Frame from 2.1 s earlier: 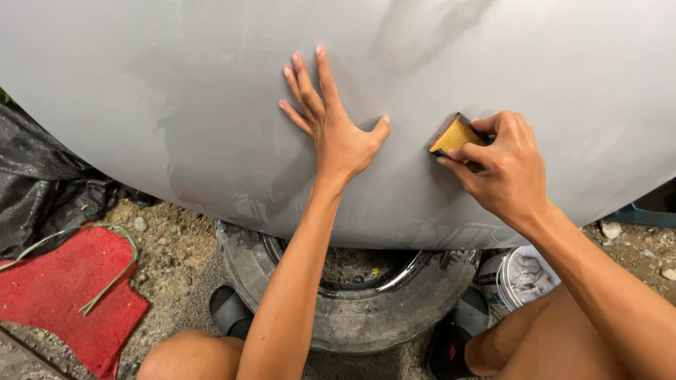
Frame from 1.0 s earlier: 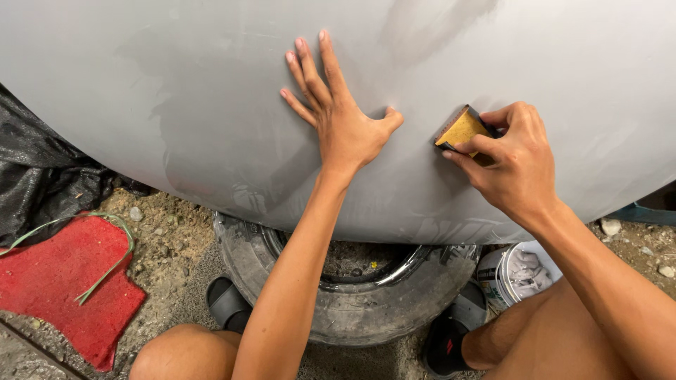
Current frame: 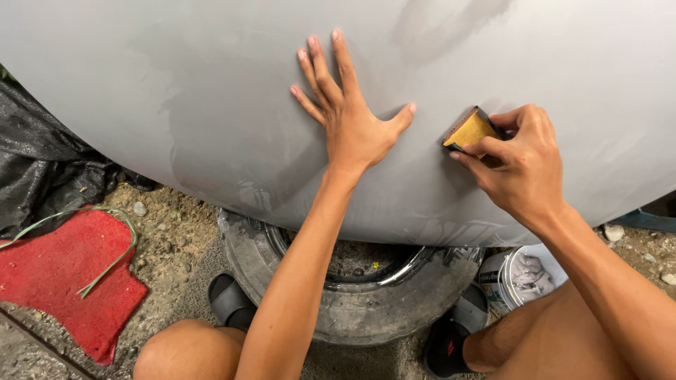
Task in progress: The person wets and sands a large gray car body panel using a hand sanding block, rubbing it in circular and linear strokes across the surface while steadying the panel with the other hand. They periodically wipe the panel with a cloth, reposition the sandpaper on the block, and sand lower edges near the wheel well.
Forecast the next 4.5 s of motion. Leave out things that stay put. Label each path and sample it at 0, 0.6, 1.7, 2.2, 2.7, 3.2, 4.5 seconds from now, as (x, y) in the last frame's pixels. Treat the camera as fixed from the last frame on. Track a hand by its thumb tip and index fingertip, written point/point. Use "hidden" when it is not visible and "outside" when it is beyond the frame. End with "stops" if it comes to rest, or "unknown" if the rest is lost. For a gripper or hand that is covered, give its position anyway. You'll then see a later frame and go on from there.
yellow sanding block wrapped in black sandpaper: (475, 134) (450, 77) (456, 86) outside (462, 171) outside (433, 171)
left hand: (412, 107)/(332, 38) (362, 144)/(348, 55) (321, 169)/(336, 82) (316, 167)/(330, 81) (302, 167)/(309, 81) (302, 167)/(308, 80) (334, 175)/(344, 112)
right hand: (458, 159)/(470, 148) (432, 107)/(445, 90) (444, 109)/(454, 95) outside (475, 179)/(458, 169) (673, 131)/outside (426, 193)/(421, 170)

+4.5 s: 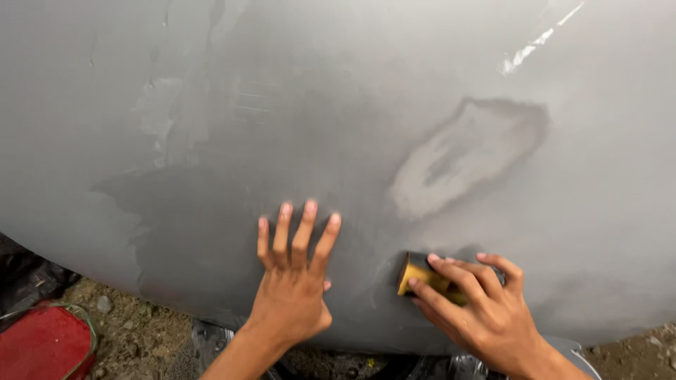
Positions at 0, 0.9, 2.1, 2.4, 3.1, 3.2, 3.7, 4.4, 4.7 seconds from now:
yellow sanding block wrapped in black sandpaper: (429, 279) (424, 256) (440, 214) (423, 230) (410, 256) (405, 258) (371, 216) (214, 135) (132, 167)
left hand: (323, 277)/(333, 221) (401, 245)/(401, 222) (413, 212)/(410, 197) (408, 227)/(400, 212) (405, 268)/(395, 253) (405, 268)/(397, 253) (383, 240)/(370, 235) (242, 146)/(226, 144) (156, 164)/(143, 172)
right hand: (423, 301)/(417, 281) (430, 239)/(427, 218) (460, 179)/(456, 181) (456, 206)/(451, 196) (427, 238)/(420, 236) (426, 244)/(419, 243) (452, 205)/(453, 190) (487, 212)/(494, 192) (497, 187)/(506, 174)

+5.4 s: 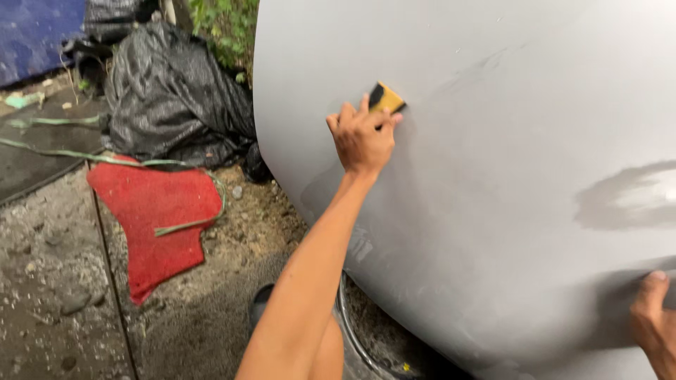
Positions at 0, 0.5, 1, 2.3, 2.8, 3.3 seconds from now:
yellow sanding block wrapped in black sandpaper: (382, 103) (388, 115) (334, 100) (441, 84) (465, 243) (309, 136)
left hand: (396, 115)/(386, 116) (403, 129)/(390, 128) (350, 99)/(340, 104) (456, 103)/(441, 99) (461, 253)/(455, 248) (324, 134)/(314, 140)
right hand: (615, 287)/(632, 288) (632, 289)/(654, 294) (655, 298)/outside (638, 295)/outside unknown

